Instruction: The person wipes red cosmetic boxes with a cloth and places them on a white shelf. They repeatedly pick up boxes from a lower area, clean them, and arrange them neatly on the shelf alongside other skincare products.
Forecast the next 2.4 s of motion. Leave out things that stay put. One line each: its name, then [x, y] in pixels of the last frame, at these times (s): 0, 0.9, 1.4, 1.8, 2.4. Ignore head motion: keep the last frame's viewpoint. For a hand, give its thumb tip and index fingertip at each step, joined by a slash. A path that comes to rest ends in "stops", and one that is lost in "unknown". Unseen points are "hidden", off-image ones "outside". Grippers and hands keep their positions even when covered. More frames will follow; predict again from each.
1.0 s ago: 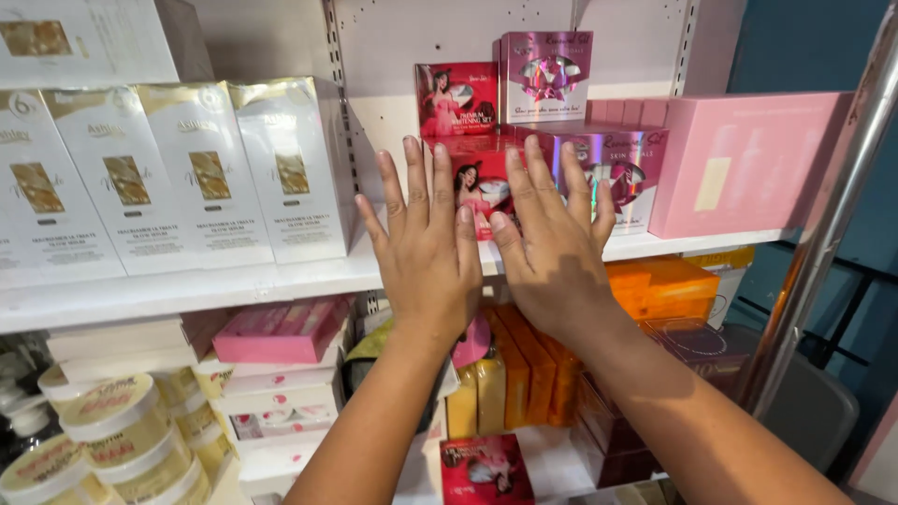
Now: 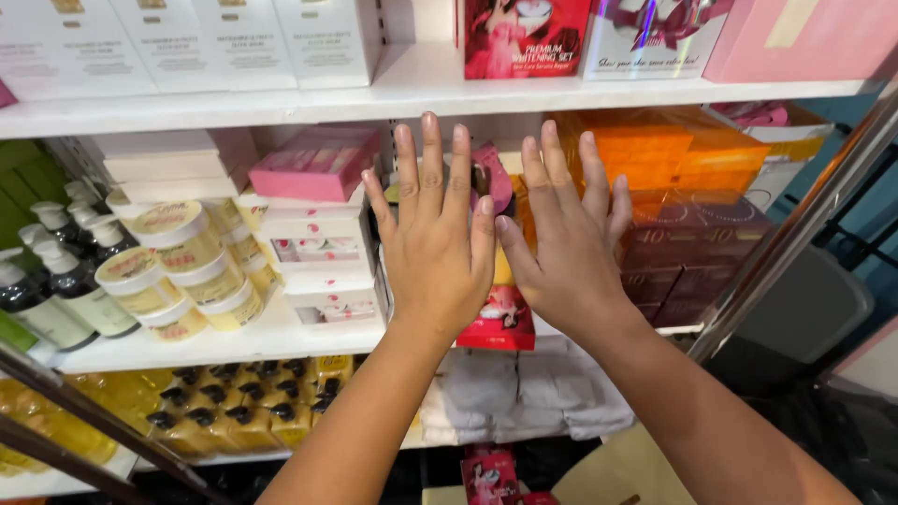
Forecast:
left hand: [484, 201]/[457, 128] [479, 309]/[465, 252] [480, 319]/[471, 275] [488, 332]/[462, 292] [489, 335]/[449, 300]
right hand: [500, 225]/[530, 144] [494, 313]/[527, 261] [492, 326]/[513, 277] [496, 345]/[506, 291] [496, 346]/[528, 300]

